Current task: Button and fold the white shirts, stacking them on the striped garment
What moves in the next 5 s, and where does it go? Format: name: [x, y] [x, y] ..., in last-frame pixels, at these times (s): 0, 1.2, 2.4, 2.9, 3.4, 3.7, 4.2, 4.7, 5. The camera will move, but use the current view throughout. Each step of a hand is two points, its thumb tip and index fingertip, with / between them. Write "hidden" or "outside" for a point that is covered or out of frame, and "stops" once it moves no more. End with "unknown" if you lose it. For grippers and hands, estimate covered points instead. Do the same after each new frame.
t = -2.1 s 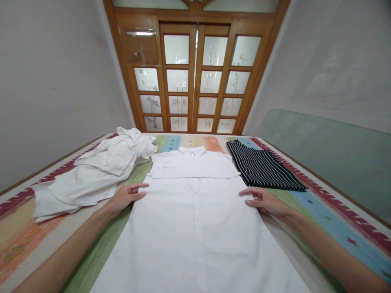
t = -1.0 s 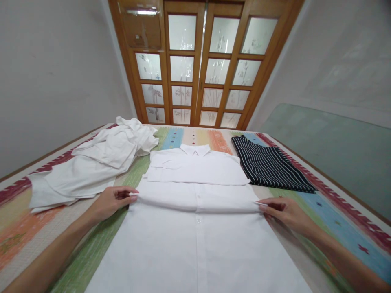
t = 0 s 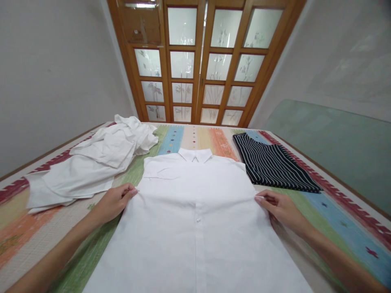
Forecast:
white collared button-up shirt: [198, 210] [198, 213] [196, 203] [196, 194] [195, 194] [195, 186] stops
left hand: [140, 191]/[135, 198] [131, 206]/[131, 193] [134, 196]/[137, 180] [140, 182]/[139, 174] [129, 197]/[134, 177] [136, 178]/[135, 167] [139, 180]/[139, 167] [145, 160]/[144, 158] [137, 171]/[136, 170]
right hand: [254, 198]/[255, 202] [266, 221]/[262, 208] [261, 203]/[254, 189] [252, 187]/[251, 182] [258, 192]/[254, 189] [253, 178]/[251, 177] [251, 178]/[250, 174] [245, 162]/[247, 161] [249, 172]/[249, 170]

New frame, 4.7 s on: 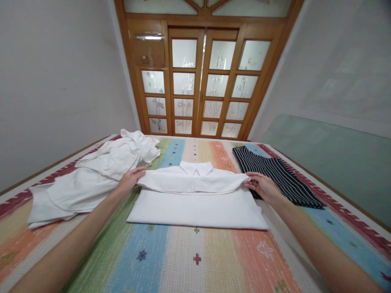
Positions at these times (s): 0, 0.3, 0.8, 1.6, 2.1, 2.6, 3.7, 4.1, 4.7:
left hand: [148, 173]/[147, 171] [139, 184]/[139, 183] [139, 206]/[135, 210] [136, 208]/[132, 210] [134, 218]/[129, 220] [135, 224]/[124, 228] [170, 213]/[172, 201] [168, 203]/[169, 191] [165, 186]/[166, 176]
right hand: [246, 176]/[248, 175] [250, 186]/[250, 184] [257, 214]/[258, 211] [261, 217]/[265, 222] [262, 229]/[270, 235] [263, 235]/[275, 239] [228, 215]/[219, 207] [231, 209]/[221, 202] [235, 192]/[228, 185]

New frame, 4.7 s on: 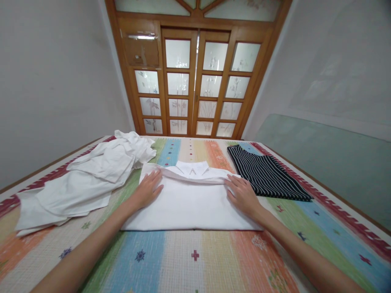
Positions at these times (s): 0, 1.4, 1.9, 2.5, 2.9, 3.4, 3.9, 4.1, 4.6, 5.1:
left hand: [161, 186]/[162, 177] [171, 185]/[169, 176] [190, 181]/[190, 171] [175, 173]/[173, 166] [167, 170]/[166, 166] [166, 170]/[164, 169] [165, 166]/[166, 166] [165, 167]/[163, 167] [157, 166]/[157, 165] [191, 187]/[188, 180]
right hand: [230, 189]/[223, 183] [206, 183]/[210, 173] [196, 176]/[198, 168] [209, 174]/[214, 168] [214, 174]/[220, 168] unknown

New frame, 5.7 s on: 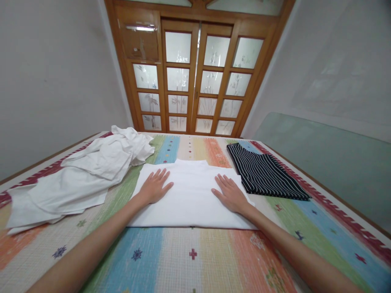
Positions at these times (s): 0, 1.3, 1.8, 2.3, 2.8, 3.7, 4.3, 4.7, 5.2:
left hand: [172, 184]/[169, 173] [194, 207]/[192, 190] [168, 185]/[167, 179] [144, 166]/[144, 165] [145, 168]/[145, 165] [145, 167]/[146, 162] [166, 173]/[167, 170] [196, 194]/[196, 181] [197, 208]/[197, 189]
right hand: [213, 191]/[215, 178] [191, 176]/[189, 170] [222, 169]/[220, 166] [231, 169]/[232, 166] [235, 167]/[236, 160] [237, 177]/[235, 167] [217, 187]/[215, 177] [205, 196]/[200, 184] [206, 176]/[204, 170]

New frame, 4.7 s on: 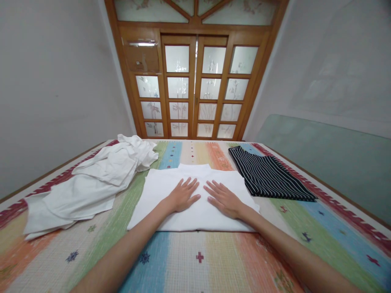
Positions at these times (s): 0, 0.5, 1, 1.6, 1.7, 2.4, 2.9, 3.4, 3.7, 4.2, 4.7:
white collared button-up shirt: [195, 199] [195, 199] [196, 201] [200, 206] [202, 207] [196, 212] [196, 212] [197, 215] [197, 216] stops
left hand: [200, 198]/[200, 185] [202, 211]/[201, 192] [208, 222]/[208, 200] [199, 228]/[201, 202] [193, 225]/[193, 200] [170, 192]/[165, 180] [174, 189]/[167, 177] [172, 190]/[172, 184] [171, 192]/[171, 183] [171, 188]/[169, 184] [167, 187]/[164, 187]
right hand: [209, 199]/[204, 187] [209, 180]/[207, 174] [183, 174]/[186, 166] [195, 174]/[201, 164] [198, 175]/[205, 164] [221, 186]/[227, 169] [219, 191]/[216, 182] [223, 190]/[219, 181] [224, 191]/[221, 180] [227, 187]/[226, 182] [234, 181]/[234, 180]

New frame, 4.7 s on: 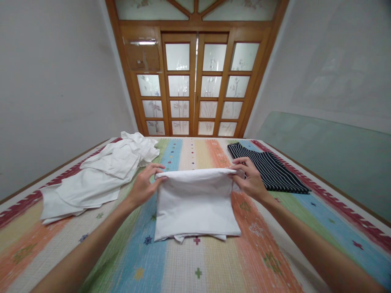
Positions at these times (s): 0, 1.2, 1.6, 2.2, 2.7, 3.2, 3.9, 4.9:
white collared button-up shirt: [196, 203] [195, 207] [195, 206] [194, 213] [194, 215] [194, 215] [195, 213] [193, 222]
left hand: [167, 177]/[164, 178] [177, 173]/[166, 183] [176, 173]/[171, 179] [175, 174]/[168, 182] [188, 182]/[189, 180] [193, 183]/[195, 182] [193, 179]/[194, 180] [196, 188]/[187, 188]
right hand: [229, 172]/[229, 172] [221, 182]/[220, 178] [215, 181]/[214, 179] [218, 185]/[219, 187] [208, 185]/[205, 182] [206, 187]/[205, 186] [206, 181]/[206, 182] [205, 190]/[204, 186]

